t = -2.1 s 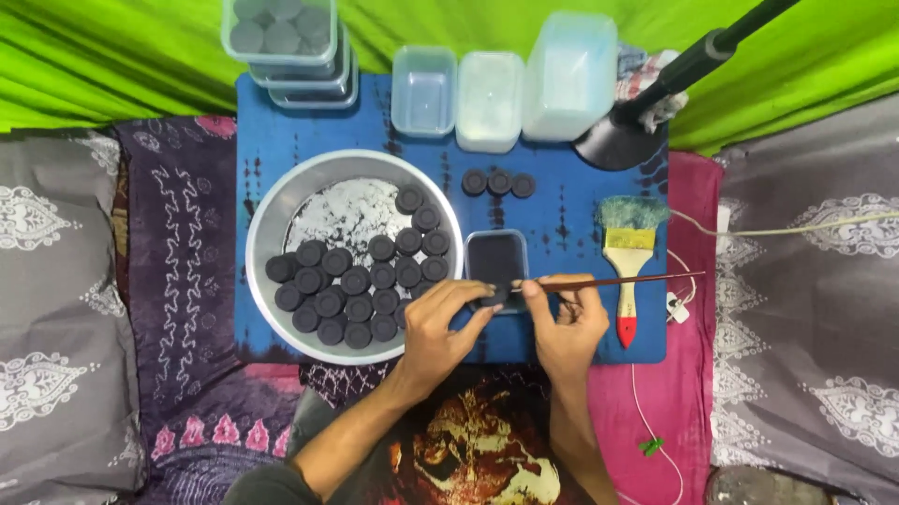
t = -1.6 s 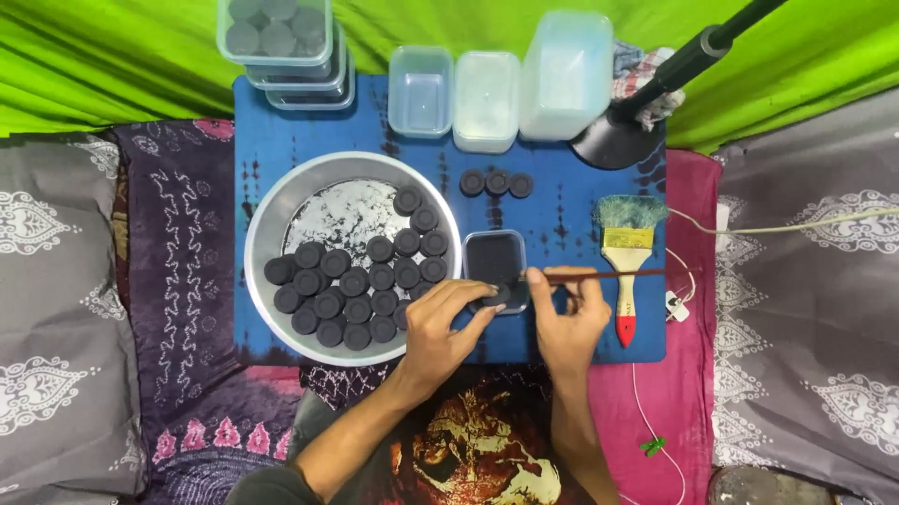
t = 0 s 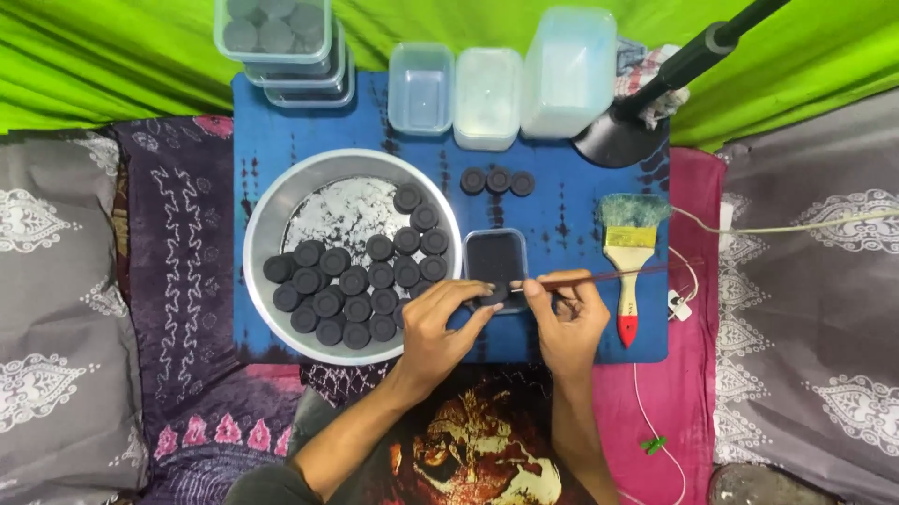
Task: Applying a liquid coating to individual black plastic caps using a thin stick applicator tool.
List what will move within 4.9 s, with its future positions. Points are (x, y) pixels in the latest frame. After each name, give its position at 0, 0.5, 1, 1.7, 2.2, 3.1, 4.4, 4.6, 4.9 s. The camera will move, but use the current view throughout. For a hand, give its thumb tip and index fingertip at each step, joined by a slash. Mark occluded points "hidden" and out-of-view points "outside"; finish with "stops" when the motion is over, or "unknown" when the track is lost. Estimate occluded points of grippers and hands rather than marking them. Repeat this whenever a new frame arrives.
right hand: (525, 278)/(537, 281) (529, 270)/(543, 271) (530, 268)/(542, 270) (512, 290)/(529, 292) (525, 272)/(538, 278) (507, 291)/(523, 291) (525, 278)/(536, 280) (514, 292)/(530, 294) (507, 292)/(521, 294)

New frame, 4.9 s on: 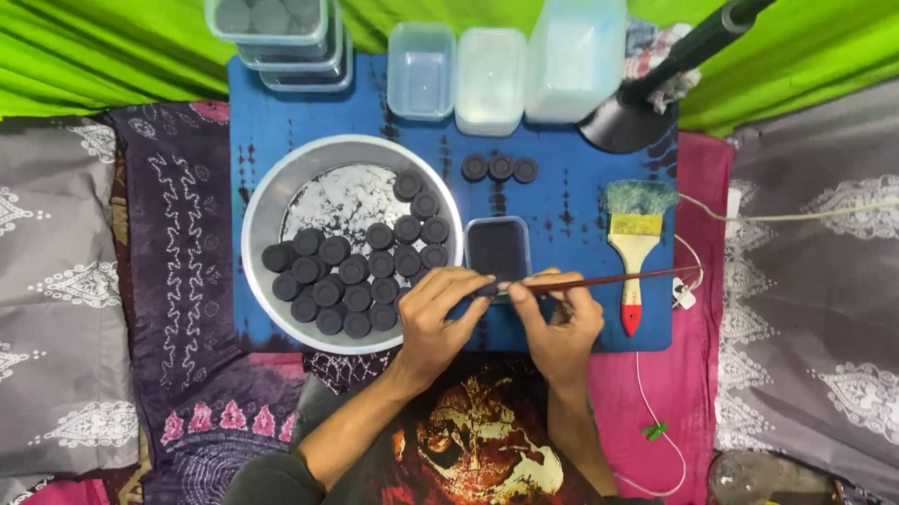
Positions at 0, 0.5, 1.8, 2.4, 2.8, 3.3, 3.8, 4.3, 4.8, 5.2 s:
thin red-handled brush: (600, 281) (606, 273) (605, 260) (608, 254) (598, 283) (606, 257) (608, 273) (608, 259) (601, 256) (601, 259)
right hand: (510, 282)/(524, 284) (530, 260)/(541, 269) (527, 261)/(540, 263) (530, 256)/(542, 258) (511, 276)/(525, 280) (531, 259)/(542, 261) (518, 282)/(531, 286) (529, 260)/(540, 264) (518, 264)/(530, 266) (528, 259)/(536, 265)

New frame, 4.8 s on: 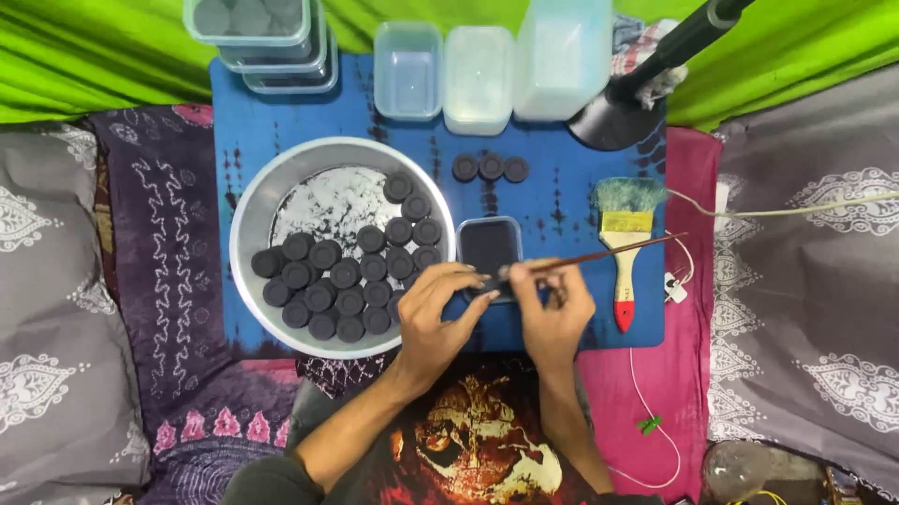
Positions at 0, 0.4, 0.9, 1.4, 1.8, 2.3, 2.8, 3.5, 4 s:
thin red-handled brush: (593, 255) (592, 259) (596, 253) (592, 278) (594, 260) (596, 276) (603, 253) (602, 250) (605, 257)
right hand: (510, 266)/(522, 267) (520, 260)/(528, 266) (516, 261)/(528, 265) (501, 276)/(515, 280) (519, 261)/(531, 269) (505, 280)/(521, 282) (525, 258)/(534, 261) (522, 261)/(530, 262) (528, 269)/(537, 270)

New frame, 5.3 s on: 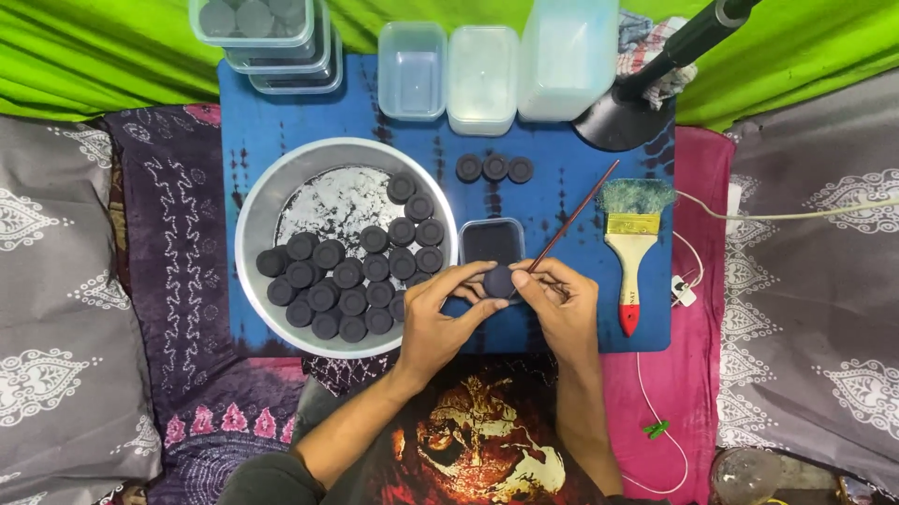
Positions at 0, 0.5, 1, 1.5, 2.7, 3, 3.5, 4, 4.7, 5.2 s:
thin red-handled brush: (573, 217) (592, 269) (586, 268) (586, 260) (581, 252) (582, 248) (592, 253) (590, 252) (590, 259) (588, 259)
black round cap: (499, 282) (489, 280) (484, 274) (486, 277) (483, 281) (484, 283) (485, 282) (483, 278) stops
left hand: (504, 300)/(492, 264) (497, 298)/(488, 265) (487, 289)/(485, 253) (489, 291)/(489, 257) (487, 299)/(480, 263) (486, 300)/(479, 266) (489, 300)/(482, 267) (489, 296)/(481, 262) (486, 287)/(478, 256) (484, 286)/(473, 256)
right hand: (514, 269)/(510, 265) (506, 283)/(528, 282) (508, 279)/(527, 278) (510, 269)/(532, 271) (510, 263)/(528, 264) (513, 251)/(528, 256) (518, 253)/(534, 258) (517, 254)/(533, 259) (516, 265)/(535, 270) (517, 262)/(534, 267)

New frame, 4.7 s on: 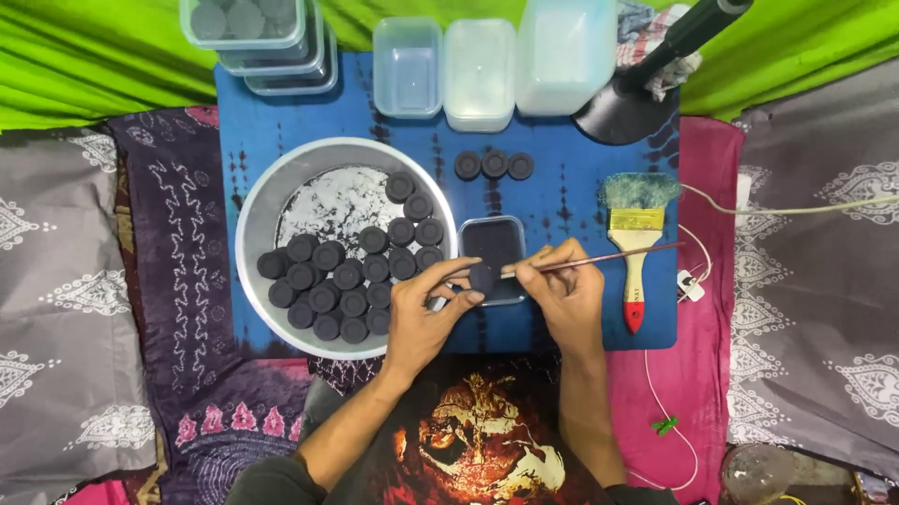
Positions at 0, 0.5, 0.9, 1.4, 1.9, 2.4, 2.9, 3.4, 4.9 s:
thin red-handled brush: (591, 260) (589, 259) (585, 255) (592, 255) (588, 256) (581, 253) (593, 247) (564, 229) (564, 229)
black round cap: (483, 276) (480, 275) (480, 276) (478, 276) (482, 284) (483, 287) (476, 272) (496, 270) (466, 162)
left hand: (486, 289)/(477, 257) (483, 288)/(473, 258) (478, 289)/(477, 260) (479, 288)/(472, 259) (487, 297)/(477, 267) (486, 300)/(482, 271) (478, 284)/(472, 256) (499, 284)/(497, 249) (474, 195)/(475, 138)
right hand: (516, 267)/(535, 271) (517, 263)/(534, 268) (515, 267)/(533, 269) (519, 261)/(536, 264) (514, 266)/(536, 272) (507, 270)/(524, 271) (529, 275)/(539, 264) (565, 271)/(582, 242) (522, 174)/(529, 144)

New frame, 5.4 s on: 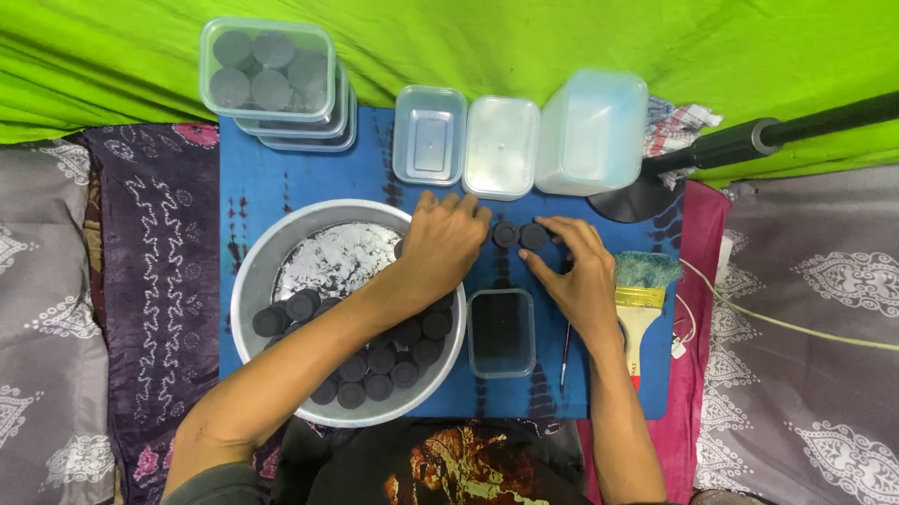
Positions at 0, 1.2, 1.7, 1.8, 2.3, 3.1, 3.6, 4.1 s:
black round cap: (302, 304) (302, 304) (302, 304) (302, 304) (302, 304) (332, 273) (378, 333) (493, 338)
left hand: (470, 237)/(474, 228) (375, 312)/(380, 295) (248, 324)/(240, 303) (250, 325)/(237, 302) (243, 326)/(235, 302) (252, 327)/(241, 301) (360, 363)/(343, 324) (492, 367)/(494, 328)
right hand: (526, 252)/(538, 219) (451, 292)/(450, 268) (310, 315)/(308, 295) (289, 311)/(293, 296) (275, 299)/(280, 291) (313, 273)/(310, 265) (374, 331)/(370, 334) (499, 338)/(495, 335)

